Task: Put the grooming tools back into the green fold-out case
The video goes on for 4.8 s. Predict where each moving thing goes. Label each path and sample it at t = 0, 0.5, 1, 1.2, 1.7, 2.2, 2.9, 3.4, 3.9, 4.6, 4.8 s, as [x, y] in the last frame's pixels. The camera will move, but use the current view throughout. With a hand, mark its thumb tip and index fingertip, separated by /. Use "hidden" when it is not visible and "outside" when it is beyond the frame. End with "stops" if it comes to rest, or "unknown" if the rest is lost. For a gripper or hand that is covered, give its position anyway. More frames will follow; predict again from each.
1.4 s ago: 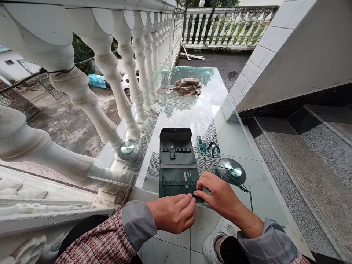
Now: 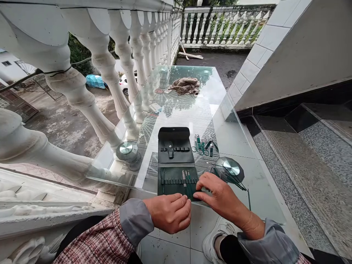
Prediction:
green flat-bladed tool: hidden hidden hidden hidden [222, 173] [217, 171] [205, 166] [193, 164] [194, 168] stops
right hand: [198, 190]/[201, 192] [256, 171]/[254, 170] [237, 180]/[235, 183] [235, 180]/[235, 185] [220, 173]/[223, 176] [224, 172]/[224, 177] [202, 165]/[203, 158] [192, 161]/[194, 164] [194, 165]/[195, 166] [192, 167]/[196, 170] [192, 167]/[196, 171]

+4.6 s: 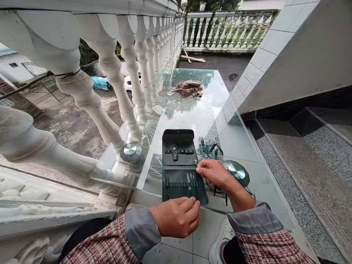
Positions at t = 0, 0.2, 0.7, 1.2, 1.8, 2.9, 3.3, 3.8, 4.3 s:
green flat-bladed tool: [197, 169] [197, 170] [195, 172] [196, 176] [197, 179] [196, 180] [197, 182] [197, 182] [197, 185]
right hand: [197, 170]/[201, 173] [197, 170]/[201, 174] [199, 165]/[196, 166] [199, 164]/[193, 164] [202, 167]/[195, 171] [198, 172]/[198, 175] [200, 172]/[201, 178] [207, 179]/[195, 174] [211, 183]/[195, 177]

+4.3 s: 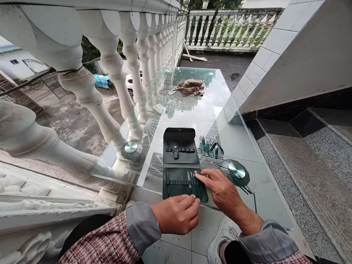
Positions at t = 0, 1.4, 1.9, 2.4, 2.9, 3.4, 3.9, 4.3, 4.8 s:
green cuticle pusher: hidden [234, 175] [234, 176] [234, 178] [232, 172] [218, 177] [257, 166] [233, 170] [197, 168]
right hand: [211, 181]/[195, 175] [244, 182]/[244, 187] [240, 182]/[243, 187] [241, 179]/[241, 184] [232, 172]/[231, 174] [218, 176]/[216, 167] [257, 164]/[255, 167] [232, 168]/[234, 168] [196, 164]/[198, 165]

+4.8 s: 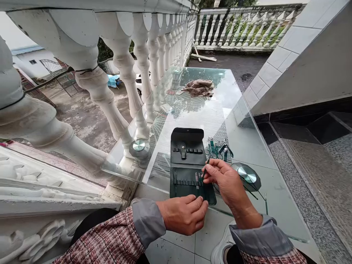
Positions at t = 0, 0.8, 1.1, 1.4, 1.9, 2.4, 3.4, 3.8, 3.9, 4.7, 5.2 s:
green cuticle pusher: [205, 169] [181, 167] [180, 167] [177, 167] [176, 171] [176, 174] [195, 167] [184, 168] [180, 170] [177, 174] [177, 180]
left hand: [203, 224]/[204, 213] [200, 221]/[200, 212] [199, 221]/[199, 212] [199, 220]/[199, 212] [199, 220]/[198, 212] [199, 220]/[196, 214] stops
right hand: [205, 164]/[206, 166] [180, 166]/[182, 161] [180, 165]/[180, 157] [182, 164]/[180, 159] [179, 164]/[174, 160] [179, 164]/[176, 161] [194, 160]/[192, 154] [185, 163]/[186, 155] [182, 163]/[182, 156] [178, 166]/[176, 163] [183, 170]/[175, 169]

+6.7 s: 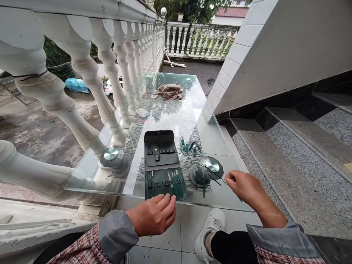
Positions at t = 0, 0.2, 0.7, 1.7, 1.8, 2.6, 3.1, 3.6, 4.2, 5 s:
green fold-out case: [163, 166] [163, 166] [163, 166] [163, 168] [163, 168] [165, 169] [163, 171] [162, 174] stops
thin green pick tool: [235, 192] [229, 183] [211, 178] [180, 168] [181, 168] [181, 171] [181, 176] [179, 184] [181, 187] [182, 191]
left hand: [173, 216]/[176, 209] [173, 217]/[175, 210] [173, 218]/[174, 210] [173, 216]/[175, 209] [173, 217]/[175, 210] [173, 217]/[175, 210] [176, 221]/[178, 212] [179, 223]/[182, 211] [179, 228]/[181, 215] [180, 227]/[181, 216]
right hand: [229, 179]/[231, 185] [228, 181]/[230, 186] [211, 167]/[212, 170] [180, 159]/[179, 158] [180, 159]/[179, 158] [178, 162]/[177, 162] [179, 165]/[178, 165] [177, 171]/[179, 172] [179, 175]/[181, 177] [183, 179]/[187, 181]

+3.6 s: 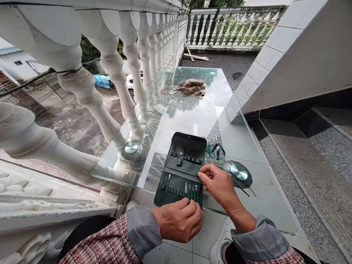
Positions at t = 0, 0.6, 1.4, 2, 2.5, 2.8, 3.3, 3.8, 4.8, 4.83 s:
thin green pick tool: [200, 186] [201, 190] [204, 194] [203, 195] [203, 195] [202, 192] [189, 188] [189, 187] [186, 191] [186, 191]
left hand: [199, 228]/[203, 215] [200, 233]/[202, 220] [201, 232]/[202, 220] [200, 233]/[202, 222] [200, 233]/[201, 223] [200, 234]/[202, 221] [195, 237]/[202, 224] stops
right hand: [199, 173]/[200, 174] [200, 177]/[202, 179] [205, 181]/[209, 184] [207, 183]/[208, 186] [203, 182]/[206, 182] [203, 179]/[209, 181] [193, 174]/[197, 177] [192, 174]/[196, 177] [192, 182]/[184, 181] [192, 182]/[184, 181]

